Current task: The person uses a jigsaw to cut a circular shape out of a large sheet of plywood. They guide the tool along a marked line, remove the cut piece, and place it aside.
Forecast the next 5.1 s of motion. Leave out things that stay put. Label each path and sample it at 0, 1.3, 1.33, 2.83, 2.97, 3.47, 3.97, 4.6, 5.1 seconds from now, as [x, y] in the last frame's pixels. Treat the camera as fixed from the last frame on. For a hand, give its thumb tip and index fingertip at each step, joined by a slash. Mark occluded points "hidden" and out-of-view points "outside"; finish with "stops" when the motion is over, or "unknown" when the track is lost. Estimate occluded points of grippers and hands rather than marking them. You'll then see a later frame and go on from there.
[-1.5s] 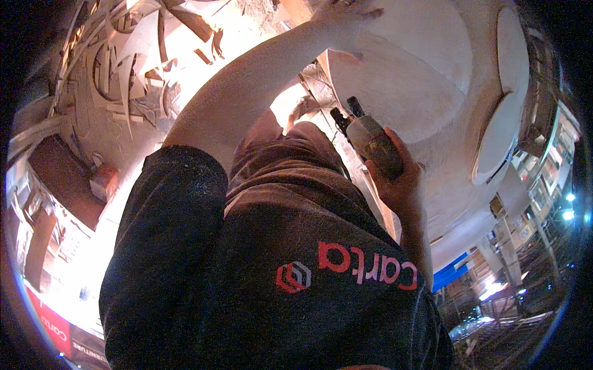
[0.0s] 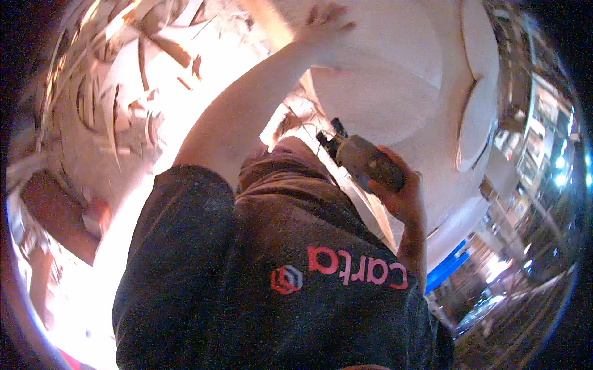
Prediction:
dark teal jigsaw: [363, 161] [397, 162] [396, 165] [417, 186] stops
round plywood disc: [375, 69] [353, 47] [356, 52] [359, 45] [360, 44] [364, 48] [383, 59] [414, 87] [470, 105]
left hand: [337, 69]/[353, 23] [300, 76]/[301, 69] [301, 78]/[302, 71] [298, 57]/[305, 47] [303, 59]/[307, 50] [314, 85]/[318, 74] [336, 89]/[336, 77] [336, 102]/[338, 82] [235, 122]/[240, 127]
right hand: [369, 182]/[381, 148] [410, 185]/[409, 176] [408, 186]/[406, 177] [413, 165]/[448, 178] [409, 154]/[453, 163] [402, 155]/[425, 154] [387, 152]/[381, 135] [397, 162]/[396, 157] [448, 121]/[445, 110]

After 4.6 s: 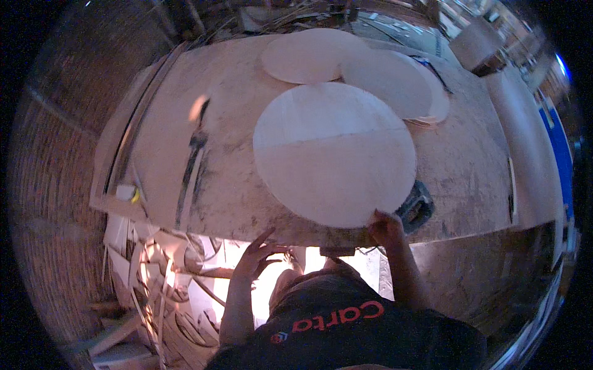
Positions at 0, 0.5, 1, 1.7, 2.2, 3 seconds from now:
round plywood disc: [335, 153] [380, 83] [380, 83] hidden hidden hidden
left hand: [272, 249]/[273, 231] [277, 292]/[286, 292] [257, 275]/[261, 280] [299, 284]/[292, 283] [312, 365]/[303, 359] outside
right hand: [381, 212]/[378, 209] [375, 129]/[367, 126] [341, 293]/[344, 290] [247, 361]/[246, 360] outside outside

